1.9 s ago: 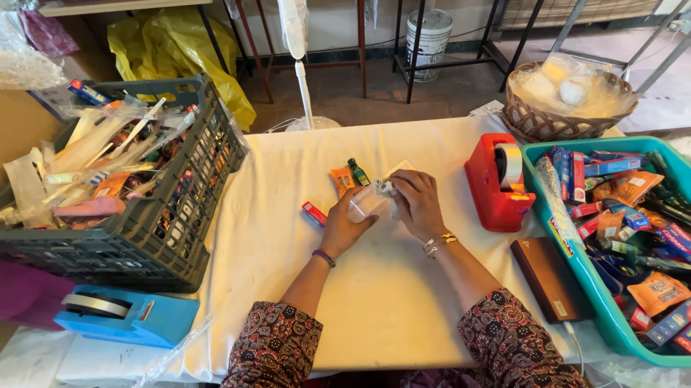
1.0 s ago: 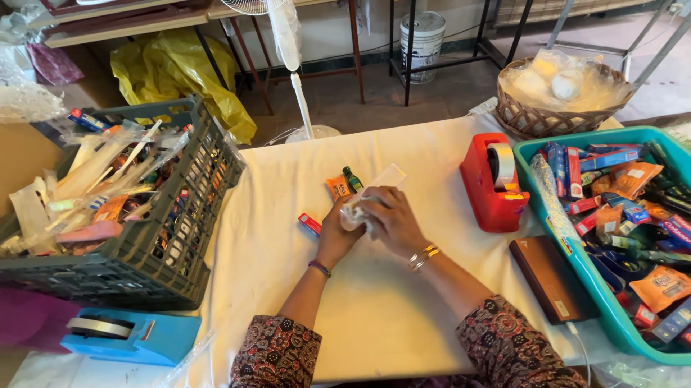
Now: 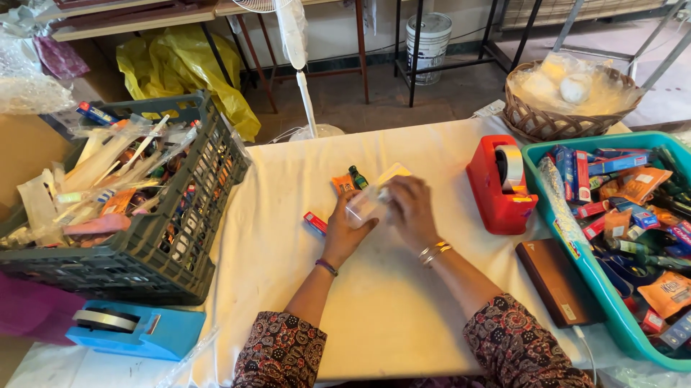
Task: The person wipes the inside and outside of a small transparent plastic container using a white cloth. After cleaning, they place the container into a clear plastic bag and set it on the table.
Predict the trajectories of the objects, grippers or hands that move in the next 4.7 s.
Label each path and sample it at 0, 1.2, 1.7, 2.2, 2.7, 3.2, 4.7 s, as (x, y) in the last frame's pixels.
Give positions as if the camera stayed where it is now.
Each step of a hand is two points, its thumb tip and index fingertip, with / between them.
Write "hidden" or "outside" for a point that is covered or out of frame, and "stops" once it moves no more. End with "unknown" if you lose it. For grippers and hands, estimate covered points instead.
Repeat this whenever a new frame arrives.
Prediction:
small transparent plastic container: (377, 194) (358, 205) (374, 206) (371, 207) (381, 211) (381, 221) (382, 221)
white wiping cloth: (385, 198) (390, 192) (361, 207) (351, 215) (357, 215) (391, 200) (373, 213)
left hand: (378, 221)/(362, 195) (335, 195)/(335, 189) (340, 199)/(339, 192) (330, 194)/(335, 194) (358, 204)/(351, 198) (368, 211)/(358, 200) (359, 209)/(361, 201)
right hand: (388, 201)/(388, 186) (393, 199)/(389, 181) (366, 220)/(356, 198) (357, 219)/(351, 199) (362, 215)/(363, 189) (393, 194)/(388, 190) (378, 207)/(375, 198)

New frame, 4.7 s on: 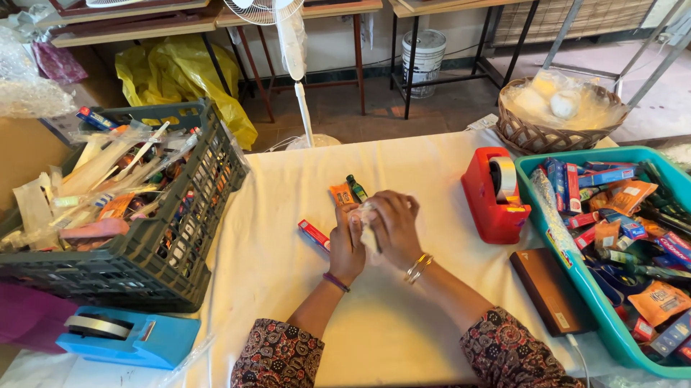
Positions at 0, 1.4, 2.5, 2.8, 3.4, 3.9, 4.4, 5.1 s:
small transparent plastic container: (377, 226) (372, 225) (392, 201) (384, 201) (381, 213) (380, 211) (388, 213) (376, 212)
white wiping cloth: (368, 219) (377, 216) (421, 200) (413, 199) (378, 226) (378, 229) (412, 226) (389, 221)
left hand: (354, 215)/(356, 207) (358, 216)/(355, 205) (383, 231)/(360, 202) (377, 227)/(358, 199) (379, 236)/(363, 211) (374, 236)/(365, 207) (397, 238)/(376, 215) (373, 229)/(363, 208)
right hand: (373, 212)/(370, 204) (379, 207)/(378, 197) (428, 175)/(420, 179) (409, 184)/(414, 175) (379, 214)/(372, 198) (381, 213)/(374, 199) (431, 185)/(409, 196) (389, 212)/(382, 199)

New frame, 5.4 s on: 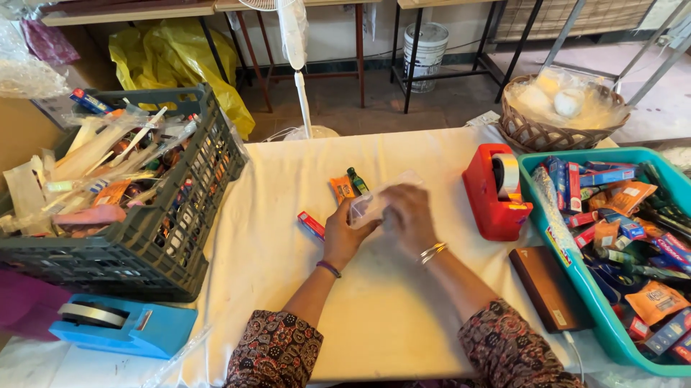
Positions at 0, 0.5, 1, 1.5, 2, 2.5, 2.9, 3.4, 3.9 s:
small transparent plastic container: (382, 202) (381, 200) (379, 200) (379, 202) (381, 205) (380, 192) (387, 213) (392, 225) (387, 223)
white wiping cloth: (390, 217) (402, 208) (406, 202) (411, 205) (408, 208) (418, 214) (428, 219) stops
left hand: (380, 221)/(364, 201) (381, 222)/(364, 203) (377, 219)/(362, 200) (379, 221)/(363, 201) (380, 222)/(365, 202) (372, 216)/(361, 200) (373, 227)/(367, 202) (373, 236)/(367, 214) (380, 230)/(369, 214)
right hand: (391, 209)/(384, 195) (408, 200)/(404, 186) (409, 197)/(407, 181) (413, 197)/(413, 184) (408, 203)/(404, 193) (426, 193)/(423, 185) (410, 206)/(410, 171) (410, 246)/(393, 210) (506, 118)/(507, 118)

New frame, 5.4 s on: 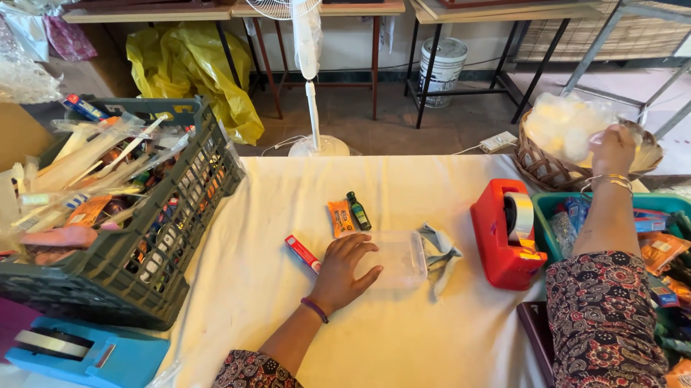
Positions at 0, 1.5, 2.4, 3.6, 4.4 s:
bunch of clear plastic bags: (569, 126) (570, 117) (569, 117) (610, 88) (361, 291)
left hand: (379, 268)/(374, 251) (379, 267)/(374, 249) (380, 267)/(375, 249) (390, 274)/(373, 236) (285, 300)/(239, 265)
right hand: (609, 126)/(603, 127) (536, 151)/(541, 146) (544, 155)/(540, 157) (663, 85)/outside (394, 245)/(394, 240)

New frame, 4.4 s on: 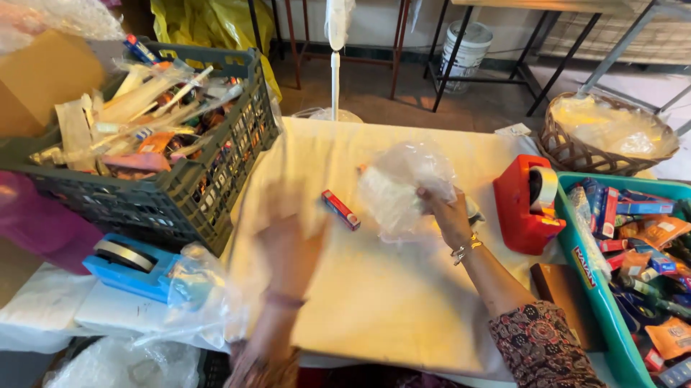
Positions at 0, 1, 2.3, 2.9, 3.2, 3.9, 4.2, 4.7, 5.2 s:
bunch of clear plastic bags: (408, 190) (416, 169) (377, 193) (378, 187) (373, 185) (399, 205) (409, 200) (412, 204) (448, 228)
bunch of yellow plastic packets: (605, 126) (605, 126) (605, 126) (605, 126) (605, 126) (605, 126) (605, 126) (633, 125) (636, 123)
small crinkled pale yellow packet: hidden hidden hidden (339, 301) (332, 291) (407, 173) (400, 178) hidden hidden
left hand: (329, 219)/(297, 181) (431, 221)/(437, 192) (366, 185)/(362, 179) (360, 179)/(347, 174) (356, 182)/(346, 172) (373, 192)/(380, 188) (399, 200)/(399, 182) (393, 197)/(391, 188) (436, 228)/(432, 192)
right hand: (420, 191)/(419, 188) (445, 188)/(433, 186) (471, 155)/(467, 146) (419, 157)/(422, 151) (348, 360)/(317, 338) (410, 186)/(429, 151) (407, 198)/(427, 150) (565, 122)/(589, 122) (488, 165)/(484, 160)

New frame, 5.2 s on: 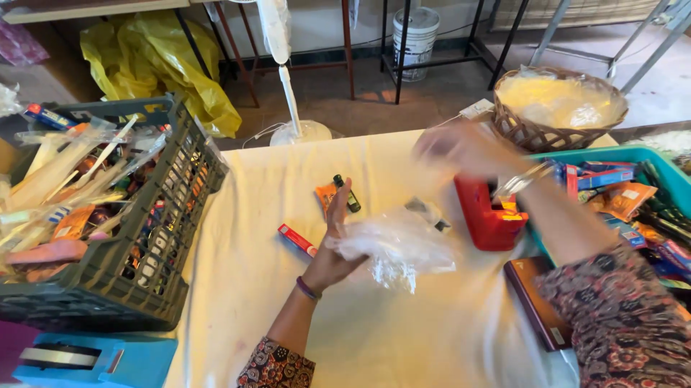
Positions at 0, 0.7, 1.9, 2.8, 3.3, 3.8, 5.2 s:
bunch of clear plastic bags: (395, 247) (347, 217) (356, 231) (356, 264) (222, 275) (196, 259) (227, 212)
bunch of yellow plastic packets: (559, 100) (549, 83) (535, 79) (546, 102) stops
single clear plastic bag: hidden hidden hidden (348, 197) (322, 201) (332, 226) (343, 187)
left hand: (384, 248)/(371, 212) (330, 226)/(328, 215) (335, 232)/(326, 204) (336, 271)/(334, 245) (220, 303)/(185, 273) (197, 317)/(187, 292) (227, 230)/(202, 208)
right hand: (429, 165)/(424, 159) (517, 94)/(538, 96) (492, 119)/(490, 101) (355, 212)/(357, 218) (348, 202)/(342, 191) (340, 227)/(339, 192) (361, 192)/(356, 180)

